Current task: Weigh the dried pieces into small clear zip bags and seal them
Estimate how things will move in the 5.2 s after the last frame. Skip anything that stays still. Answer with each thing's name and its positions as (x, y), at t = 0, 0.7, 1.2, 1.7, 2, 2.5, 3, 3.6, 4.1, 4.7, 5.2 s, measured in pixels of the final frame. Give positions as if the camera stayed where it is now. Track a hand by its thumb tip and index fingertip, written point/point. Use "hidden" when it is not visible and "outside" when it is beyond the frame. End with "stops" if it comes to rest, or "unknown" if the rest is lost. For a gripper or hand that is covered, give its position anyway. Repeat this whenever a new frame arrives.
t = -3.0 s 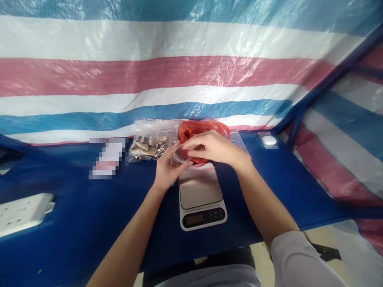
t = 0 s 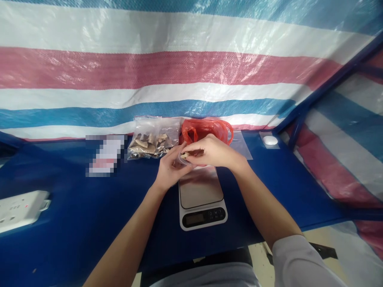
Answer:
small clear zip bag: (181, 163) (181, 163) (181, 162) (176, 156) (175, 155) (175, 155) (175, 154) (176, 155) (175, 154) (181, 157) (178, 161)
tan dried slice: hidden hidden hidden hidden hidden hidden hidden hidden hidden (193, 140) (181, 155)
left hand: (195, 165)/(188, 144) (197, 170)/(186, 141) (195, 168)/(187, 144) (186, 159)/(178, 141) (184, 157)/(177, 141) (183, 158)/(178, 143) (184, 157)/(178, 143) (184, 158)/(177, 141) (184, 157)/(177, 141) (190, 162)/(183, 142) (191, 165)/(183, 142)
right hand: (191, 156)/(190, 163) (192, 159)/(194, 167) (190, 159)/(189, 165) (203, 142)/(199, 139) (196, 139)/(193, 139) (187, 136)/(184, 139) (187, 137)/(187, 140) (192, 138)/(192, 140) (196, 137)/(194, 139) (195, 141)/(190, 142) (187, 156)/(191, 166)

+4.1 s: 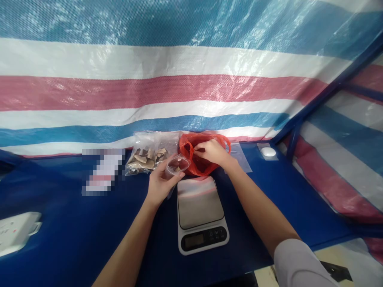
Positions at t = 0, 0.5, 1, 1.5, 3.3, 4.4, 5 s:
small clear zip bag: (175, 170) (180, 172) (177, 176) (178, 178) (172, 172) (180, 172) (177, 175)
tan dried slice: hidden (192, 157) (180, 172) hidden hidden hidden hidden
dark brown dried piece: hidden hidden hidden hidden hidden (185, 159) (178, 171)
left hand: (184, 174)/(177, 156) (189, 178)/(182, 157) (191, 181)/(183, 157) (192, 183)/(185, 157) (182, 173)/(176, 156) (189, 178)/(181, 156) (189, 179)/(180, 156)
right hand: (195, 151)/(193, 153) (194, 159)/(189, 159) (186, 173)/(191, 183) (186, 176)/(185, 184) (183, 155)/(186, 159) (191, 161)/(185, 159) (183, 175)/(173, 180)

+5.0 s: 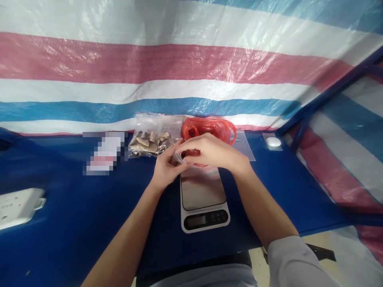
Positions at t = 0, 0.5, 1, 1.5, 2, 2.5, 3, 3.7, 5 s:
small clear zip bag: (179, 159) (177, 158) (178, 157) (196, 164) (201, 171) (203, 170) (203, 170) (203, 170) (207, 180)
left hand: (193, 163)/(183, 140) (191, 161)/(179, 138) (192, 166)/(178, 136) (197, 178)/(195, 152) (199, 187)/(197, 166) (174, 176)/(175, 162) (176, 179)/(174, 161) (177, 178)/(174, 162) (204, 190)/(208, 178)

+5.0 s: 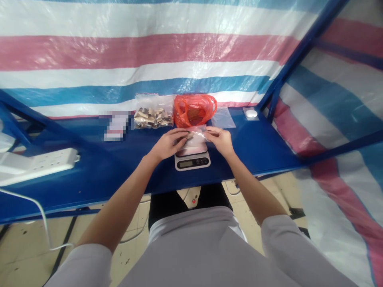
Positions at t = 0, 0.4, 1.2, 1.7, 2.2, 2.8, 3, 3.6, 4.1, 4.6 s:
small clear zip bag: (191, 139) (188, 135) (189, 130) (188, 130) (187, 132) (188, 132) stops
left hand: (186, 140)/(191, 135) (183, 127)/(185, 124) (189, 116)/(182, 118) (182, 111)/(182, 115) (176, 115)/(177, 118) (176, 116)/(176, 119) (177, 117)/(176, 120) (178, 118)/(176, 121) (180, 118)/(179, 120) (182, 119)/(181, 121)
right hand: (203, 133)/(204, 128) (200, 128)/(197, 125) (197, 107)/(196, 107) (194, 112)/(194, 115) (195, 112)/(195, 117) (193, 112)/(194, 117) (193, 113)/(194, 118) (191, 116)/(193, 119) stops

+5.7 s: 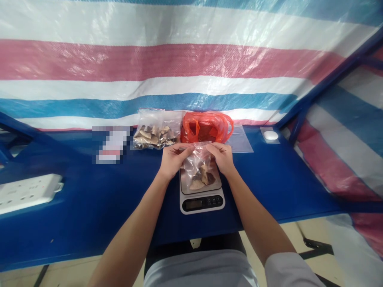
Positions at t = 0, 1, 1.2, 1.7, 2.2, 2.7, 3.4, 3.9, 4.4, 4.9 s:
small clear zip bag: (199, 167) (196, 166) (197, 167) (197, 166) (197, 163) (198, 163) (161, 127) (164, 125) (166, 125) (167, 127)
left hand: (196, 148)/(193, 147) (193, 145)/(191, 145) (194, 146)/(192, 146) (194, 147)/(193, 147) (190, 145)/(189, 146) (187, 143)/(188, 147) (141, 117)/(147, 122) (156, 134)/(160, 127) (152, 136)/(156, 126) (153, 134)/(155, 125)
right hand: (205, 145)/(204, 152) (204, 147)/(202, 151) (201, 149)/(200, 149) (201, 147)/(200, 149) (205, 145)/(202, 147) (206, 144)/(203, 150) (168, 120)/(165, 120) (173, 117)/(171, 112) (159, 131)/(159, 124) (158, 133)/(160, 124)

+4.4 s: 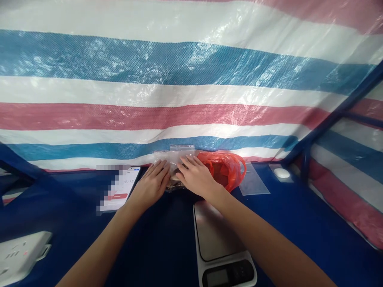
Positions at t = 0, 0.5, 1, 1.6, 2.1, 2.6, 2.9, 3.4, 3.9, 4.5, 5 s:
left hand: (169, 177)/(172, 166) (169, 175)/(170, 165) (173, 187)/(174, 174) (186, 212)/(185, 195) (188, 211)/(186, 193) (189, 211)/(186, 194) (189, 211)/(186, 194) (189, 211)/(186, 194) (188, 211)/(185, 197) (192, 181)/(193, 167) (190, 179)/(192, 166)
right hand: (176, 173)/(175, 164) (175, 175)/(176, 164) (203, 188)/(198, 178) (246, 206)/(241, 193) stops

